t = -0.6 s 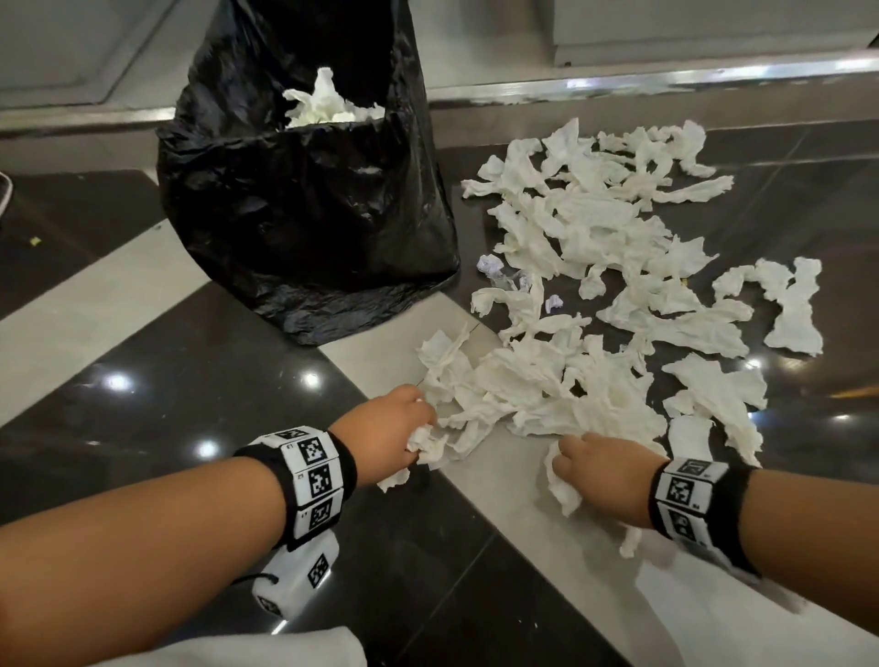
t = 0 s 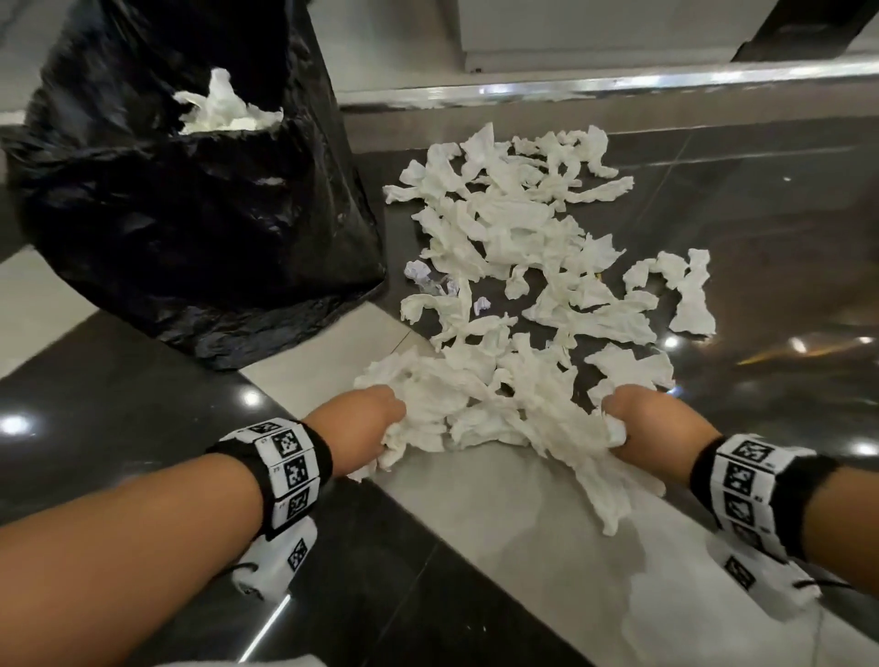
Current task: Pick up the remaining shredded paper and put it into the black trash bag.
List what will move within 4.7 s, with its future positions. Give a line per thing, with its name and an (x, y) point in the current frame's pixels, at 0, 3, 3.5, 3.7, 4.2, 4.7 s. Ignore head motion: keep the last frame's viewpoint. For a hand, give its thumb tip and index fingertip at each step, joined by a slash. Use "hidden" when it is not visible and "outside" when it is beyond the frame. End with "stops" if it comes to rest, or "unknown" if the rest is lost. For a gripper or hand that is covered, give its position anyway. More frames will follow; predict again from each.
handful of white shredded paper: (483, 369) (483, 369) (483, 369) (483, 369) (477, 357) (469, 343)
handful of white shredded paper: hidden (546, 370) (546, 370) (546, 370) (546, 370) (566, 406)

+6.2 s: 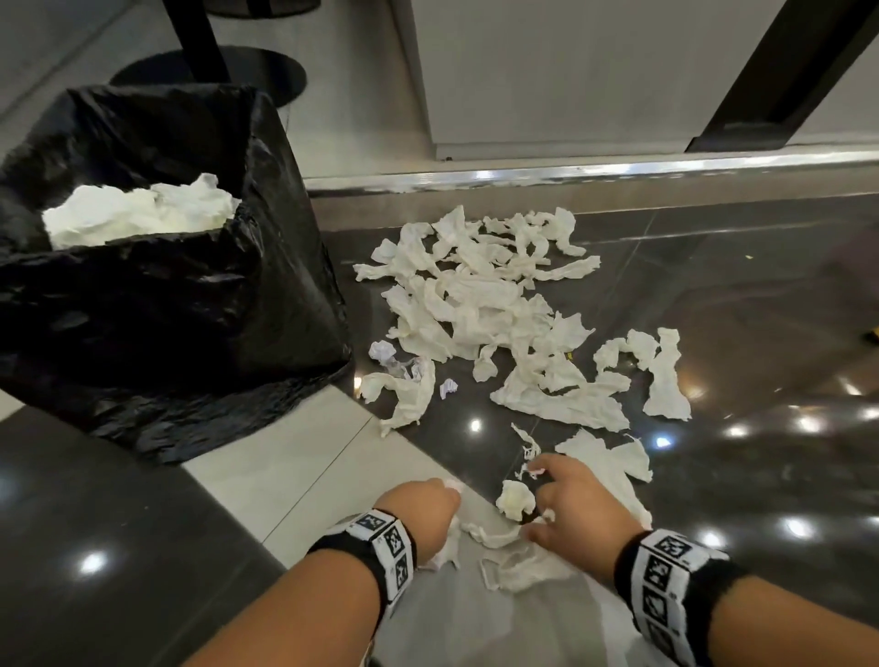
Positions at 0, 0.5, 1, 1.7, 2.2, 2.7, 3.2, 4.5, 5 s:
handful of white shredded paper: (445, 529) (381, 513) (137, 72) hidden hidden hidden hidden hidden hidden
handful of white shredded paper: (525, 529) (520, 516) (539, 494) outside (181, 197) hidden hidden hidden hidden
bunch of long white paper strips: (611, 465) (611, 465) (611, 465) (611, 465) (611, 465) (564, 469) (538, 491) (543, 369) (520, 196)
curled white paper strip: (404, 392) (404, 392) (404, 392) (404, 392) (404, 392) (404, 392) (406, 395) (115, 43) hidden
left hand: (429, 520)/(441, 505) (389, 489)/(393, 476) (151, 64)/(107, 32) outside (115, 488)/(107, 486) (198, 494)/(192, 498) (388, 399)/(395, 390) (131, 34)/(151, 37) (122, 102)/(122, 63)
right hand: (517, 529)/(537, 525) (512, 478)/(508, 480) (511, 477)/(527, 487) outside (515, 313)/(491, 312) (552, 439)/(537, 439) (547, 491)/(531, 462) (541, 363)/(525, 343) (510, 218)/(517, 196)

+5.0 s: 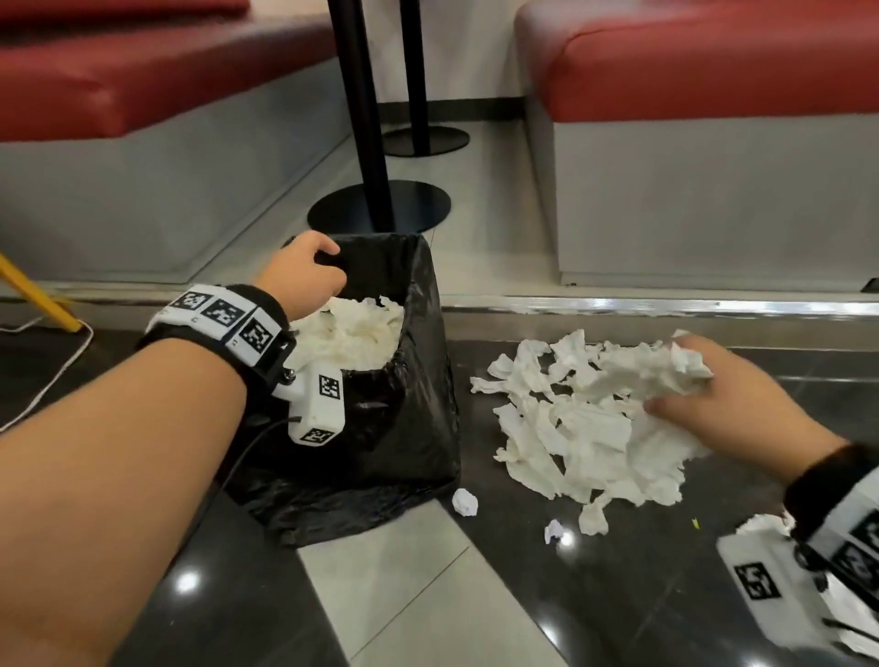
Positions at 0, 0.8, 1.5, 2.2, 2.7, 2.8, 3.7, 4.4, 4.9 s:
bunch of long white paper strips: (659, 378) (341, 297) hidden hidden hidden hidden hidden hidden hidden
small lilac paper ball: (464, 502) (464, 502) (471, 473) hidden hidden hidden hidden hidden hidden
bunch of torn white paper: (769, 528) (769, 528) (769, 528) (794, 538) (709, 527) (689, 526) (635, 464) (636, 510) (580, 523)
handful of white shredded paper: (529, 447) (529, 447) (529, 447) (529, 447) (529, 447) (529, 447) (533, 483) (528, 464) (545, 479)
left hand: (334, 277)/(339, 247) (409, 365)/(417, 357) (473, 496)/(480, 499) (545, 438)/(540, 437) (566, 557)/(569, 550) (571, 552)/(569, 556) (566, 535)/(559, 531) (519, 526)/(550, 471) (538, 465)/(541, 469)
right hand: (647, 402)/(657, 382) (457, 306)/(447, 266) outside (781, 526)/(803, 498) (743, 543)/(728, 526) (731, 541)/(709, 530) (624, 479)/(625, 437) (661, 501)/(631, 485) (619, 531)/(559, 498)

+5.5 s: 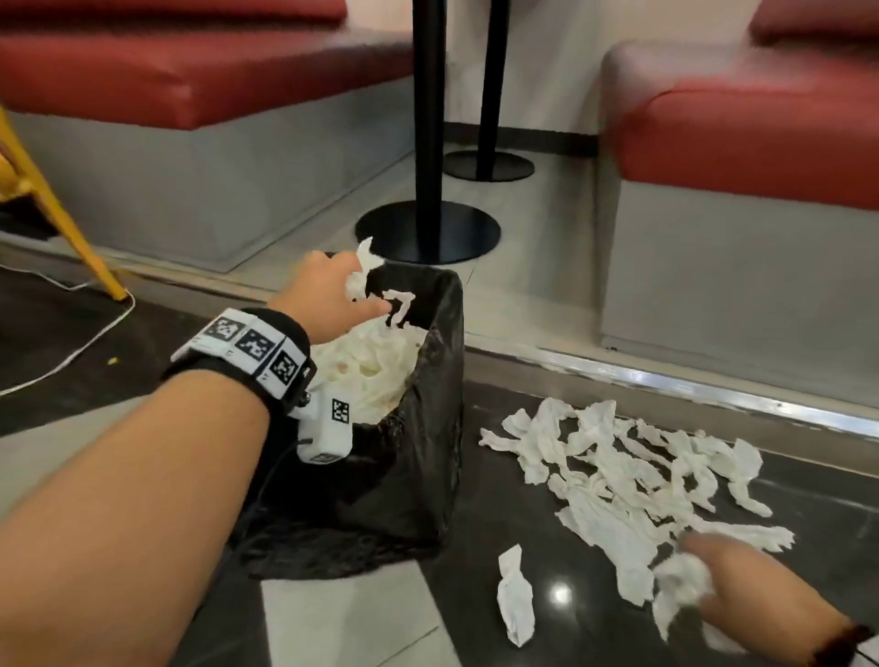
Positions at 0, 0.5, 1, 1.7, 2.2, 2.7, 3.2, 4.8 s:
bunch of torn white paper: (681, 584) (424, 208) (408, 255) (391, 306) (391, 306) (391, 306) (391, 306) hidden
handful of white shredded paper: (361, 272) (344, 327) hidden hidden hidden hidden hidden hidden
handful of white shredded paper: (533, 437) (533, 437) (533, 437) (533, 437) (531, 443) (556, 506) (563, 565) (383, 356)
twisted white paper scrap: (515, 595) (515, 595) (515, 595) (534, 567) hidden hidden hidden hidden
handful of white shredded paper: (614, 516) (614, 516) (614, 516) (604, 521) (648, 477) (621, 491) (627, 478) (571, 134)
left hand: (390, 300)/(359, 274) (325, 285)/(312, 253) (445, 298)/(461, 285) (535, 560)/(529, 557) (560, 481)/(533, 457) (549, 497)/(558, 485) (543, 559)/(540, 558) (389, 356)/(371, 342)
right hand: (674, 579)/(650, 545) (373, 248)/(381, 200) (589, 395)/(565, 378) (624, 534)/(604, 525) (644, 491)/(659, 477) (651, 521)/(605, 482) (646, 479)/(650, 485) (557, 122)/(551, 76)

